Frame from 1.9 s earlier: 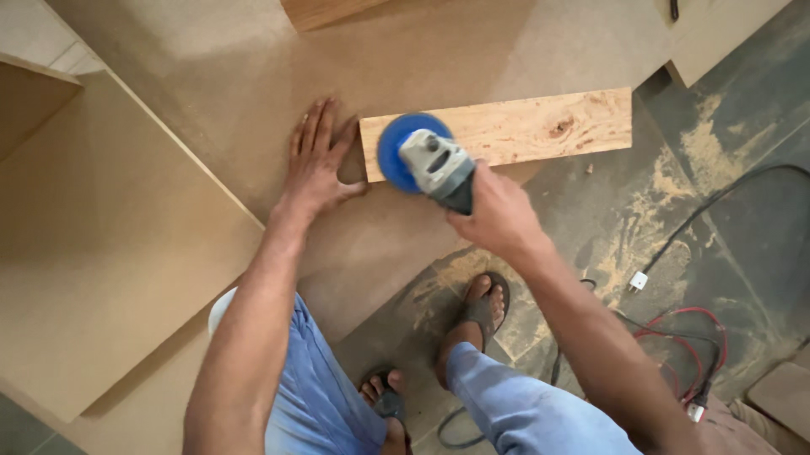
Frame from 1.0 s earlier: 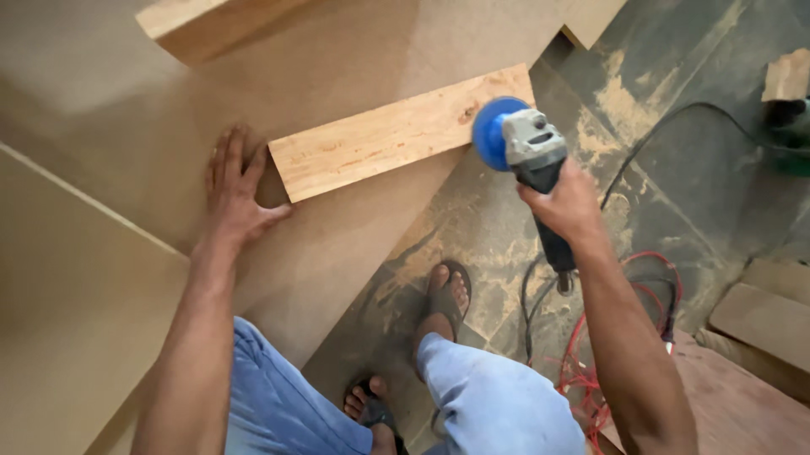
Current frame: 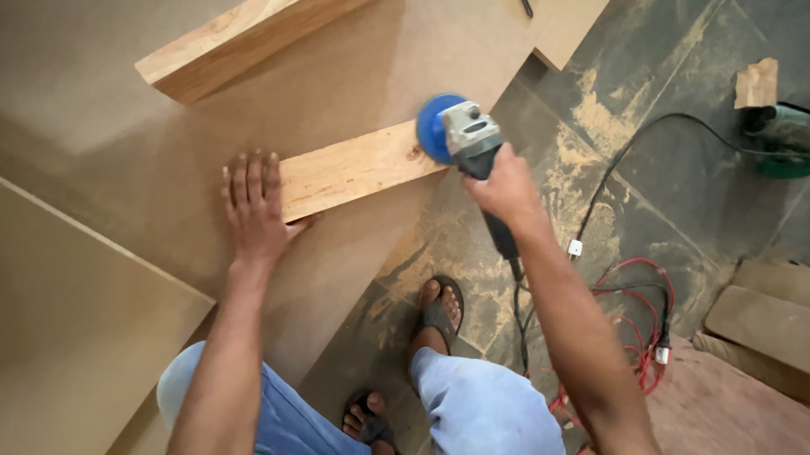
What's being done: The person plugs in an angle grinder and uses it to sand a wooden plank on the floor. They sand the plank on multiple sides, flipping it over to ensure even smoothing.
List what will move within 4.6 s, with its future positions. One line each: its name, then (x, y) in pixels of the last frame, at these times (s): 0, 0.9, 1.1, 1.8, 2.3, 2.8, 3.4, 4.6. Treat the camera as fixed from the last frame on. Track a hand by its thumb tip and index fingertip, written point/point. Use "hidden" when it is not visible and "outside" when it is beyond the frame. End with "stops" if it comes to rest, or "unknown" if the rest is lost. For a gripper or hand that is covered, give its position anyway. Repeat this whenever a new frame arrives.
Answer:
angle grinder with blue sanding pad: (478, 162) (409, 198) (400, 204) (503, 182) (408, 169) (564, 137) (551, 144) (318, 194)
short pale wooden plank with a knot: (361, 167) (360, 159) (359, 155) (360, 156) (362, 157) (362, 146) (381, 122) (381, 132)
left hand: (324, 211)/(272, 155) (316, 208)/(264, 149) (316, 207)/(266, 148) (317, 208)/(266, 148) (318, 208)/(266, 146) (309, 203)/(265, 136) (313, 151)/(304, 135) (275, 196)/(270, 177)
right hand: (465, 178)/(499, 158) (409, 222)/(430, 197) (406, 230)/(426, 202) (491, 204)/(515, 178) (404, 194)/(429, 163) (547, 148)/(567, 132) (531, 166)/(552, 137) (330, 219)/(343, 172)

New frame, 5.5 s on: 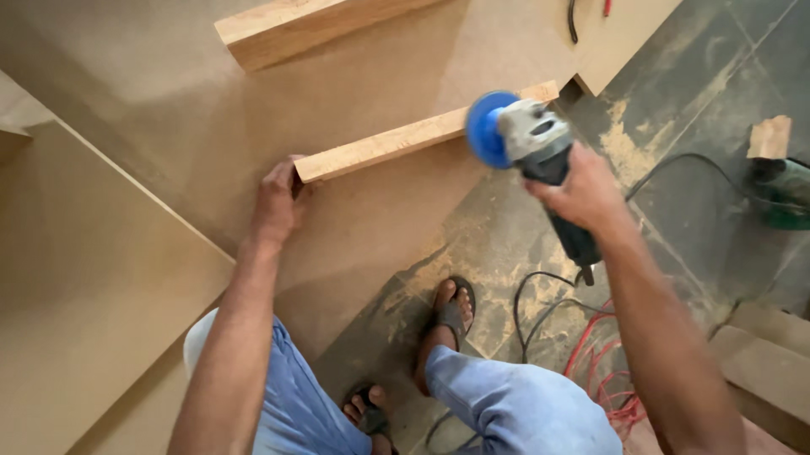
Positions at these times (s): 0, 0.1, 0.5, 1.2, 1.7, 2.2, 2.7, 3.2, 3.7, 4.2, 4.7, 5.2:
angle grinder with blue sanding pad: (544, 164) (510, 173) (484, 166) (535, 175) (556, 164) (528, 162) (608, 146) (581, 199) (582, 223) (562, 240) (557, 212) (573, 195)
short pale wooden plank with a knot: (428, 131) (428, 136) (428, 132) (415, 146) (423, 140) (419, 138) (418, 135) (426, 113) (416, 141) (446, 147) stops
left hand: (313, 183)/(310, 161) (314, 182)/(310, 160) (312, 182)/(309, 160) (363, 186)/(345, 128) (367, 167)/(357, 148) (365, 165)/(353, 148) (358, 158)/(354, 144) (360, 136)/(361, 115) (377, 193)/(380, 126) (417, 201)/(406, 142) (535, 265)/(503, 249) (460, 229)/(456, 190)
right hand: (528, 186)/(553, 151) (500, 194)/(523, 159) (480, 192)/(507, 161) (524, 195)/(551, 170) (544, 186)/(570, 154) (525, 193)/(546, 164) (588, 156)/(615, 126) (587, 191)/(577, 182) (586, 226)/(571, 209) (596, 252)/(558, 223) (569, 218)/(535, 201) (559, 209)/(551, 198)

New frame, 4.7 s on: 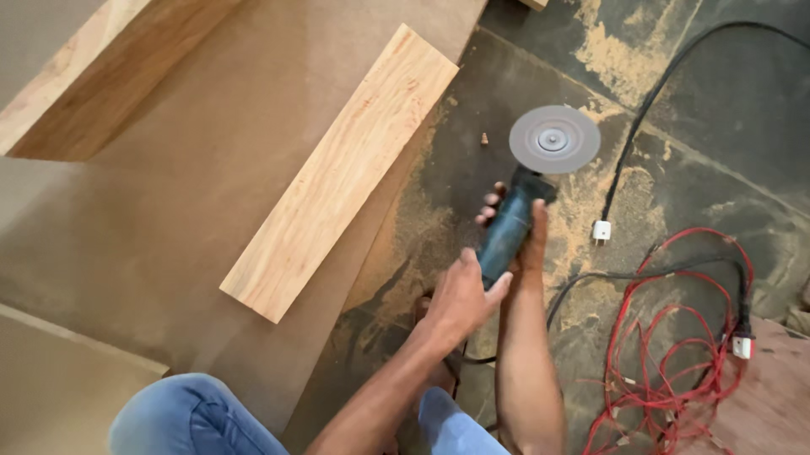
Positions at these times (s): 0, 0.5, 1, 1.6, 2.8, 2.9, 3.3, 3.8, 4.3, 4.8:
angle grinder with blue sanding pad: (524, 202) (548, 168) (540, 164) (541, 191) stops
short pale wooden plank with a knot: (344, 173) (344, 173) (351, 161) (423, 123) (422, 125) (423, 125) (404, 114) (345, 117) (362, 140) (325, 122)
left hand: (509, 277)/(472, 262) (394, 270)/(369, 231) (326, 280)/(256, 246) (368, 287)/(325, 204) (393, 257)/(379, 217) (381, 251)/(376, 217) (366, 247)/(359, 210) (303, 247)/(347, 231) (361, 288)/(365, 265) (351, 285)/(280, 256)
right hand: (542, 204)/(501, 190) (533, 191)/(525, 176) (495, 211)/(531, 190) (456, 204)/(404, 211) (435, 216)/(440, 187) (432, 222)/(437, 195) (386, 240)/(416, 182) (346, 260)/(346, 201) (380, 220)/(375, 208) (430, 222)/(433, 179)

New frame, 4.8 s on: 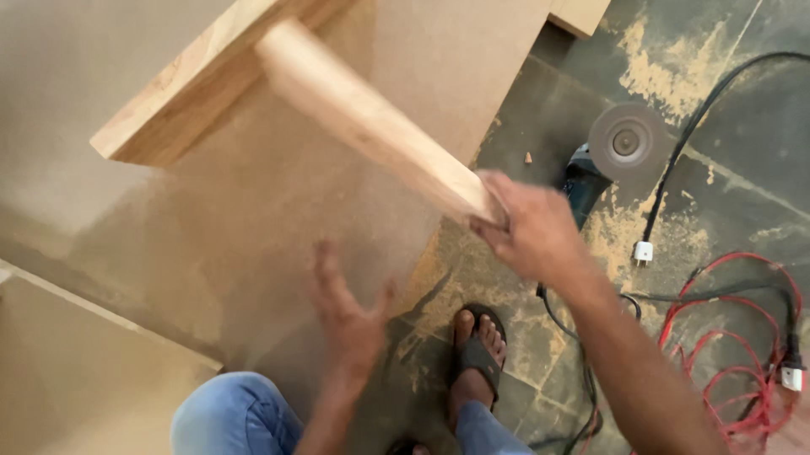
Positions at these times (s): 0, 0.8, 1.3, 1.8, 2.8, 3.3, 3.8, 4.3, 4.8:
angle grinder with blue sanding pad: (587, 185) (568, 184) (598, 182) (633, 192) (618, 206) (555, 220) (449, 286) (402, 314) (417, 282)
short pale wooden plank with a knot: (382, 129) (408, 129) (425, 121) (414, 121) (428, 141) (414, 157) (409, 162) (411, 150) (415, 151)
left hand: (393, 282)/(331, 248) (320, 221)/(305, 178) (315, 219)/(298, 194) (325, 236)/(310, 220) (346, 267)/(343, 254) (354, 293)/(333, 273) (354, 285)/(320, 262) (364, 284)/(331, 258) (353, 281)/(333, 265)
right hand: (474, 227)/(478, 188) (549, 219)/(573, 217) (575, 221)/(582, 211) (633, 219)/(627, 189) (645, 210)/(613, 190) (572, 206)/(549, 171) (467, 281)/(476, 237) (436, 311)/(442, 260) (447, 288)/(452, 241)

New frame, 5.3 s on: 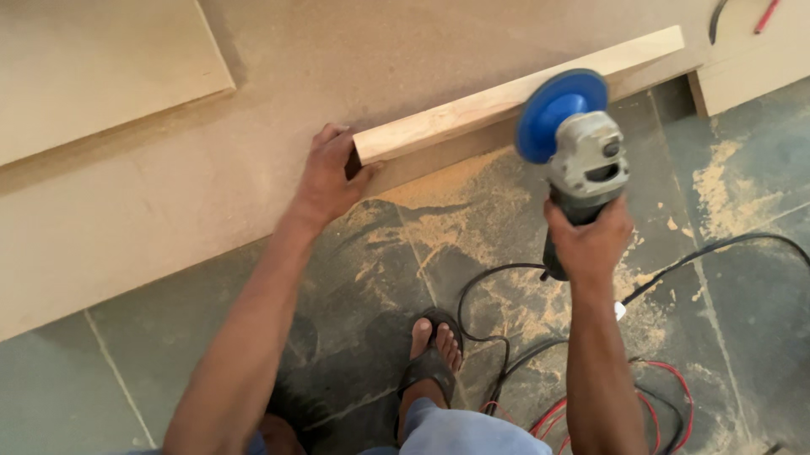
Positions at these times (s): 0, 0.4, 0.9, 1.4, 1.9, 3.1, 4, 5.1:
angle grinder with blue sanding pad: (582, 171) (460, 203) (481, 199) (519, 186) (459, 200) (593, 190) (473, 213) (479, 203)
short pale wooden plank with a knot: (519, 96) (529, 97) (526, 95) (523, 98) (525, 94) (484, 110) (472, 124) (470, 124)
left hand: (377, 166)/(368, 147) (379, 170)/(382, 132) (378, 173)/(378, 139) (381, 169)/(375, 136) (374, 174)/(375, 133) (347, 154)/(339, 134) (370, 163)/(349, 137) (368, 166)/(348, 134)
right hand: (546, 199)/(591, 174) (449, 234)/(486, 193) (465, 227)/(500, 192) (496, 212)/(533, 184) (449, 227)/(484, 189) (562, 210)/(603, 194) (466, 243)/(503, 213) (472, 239)/(509, 204)

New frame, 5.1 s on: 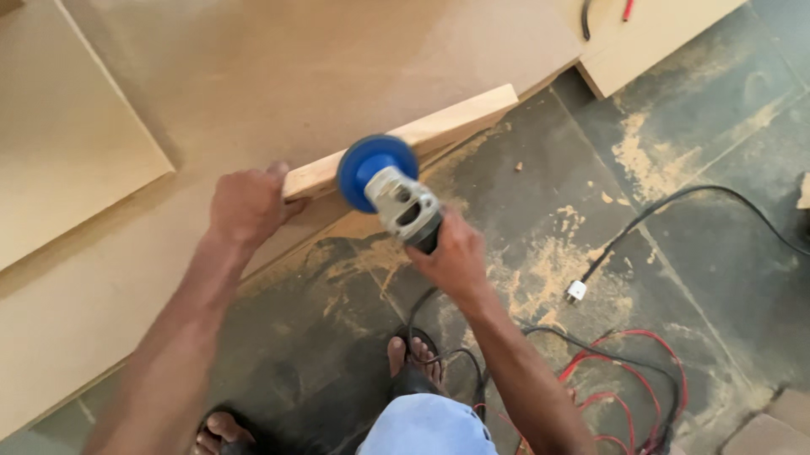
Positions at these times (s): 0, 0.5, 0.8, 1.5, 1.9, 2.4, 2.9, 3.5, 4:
angle grinder with blue sanding pad: (408, 212) (529, 168) (537, 190) (482, 210) (558, 199) (470, 216) (532, 198) (485, 198) (427, 209)
short pale wooden plank with a knot: (386, 148) (377, 150) (372, 165) (349, 177) (346, 179) (344, 179) (344, 178) (371, 158) (415, 122)
left hand: (305, 203)/(281, 179) (295, 204)/(263, 182) (284, 221)/(245, 188) (343, 201)/(315, 187) (343, 205)/(312, 190) (344, 205)/(314, 189) (341, 201)/(313, 182) (251, 219)/(228, 182) (310, 202)/(289, 186)
right hand: (410, 246)/(433, 207) (509, 191)/(538, 171) (514, 215)/(547, 200) (467, 239)/(497, 216) (530, 216)/(560, 204) (464, 242)/(490, 216) (511, 217)/(544, 199) (457, 222)/(492, 201) (412, 236)/(438, 209)

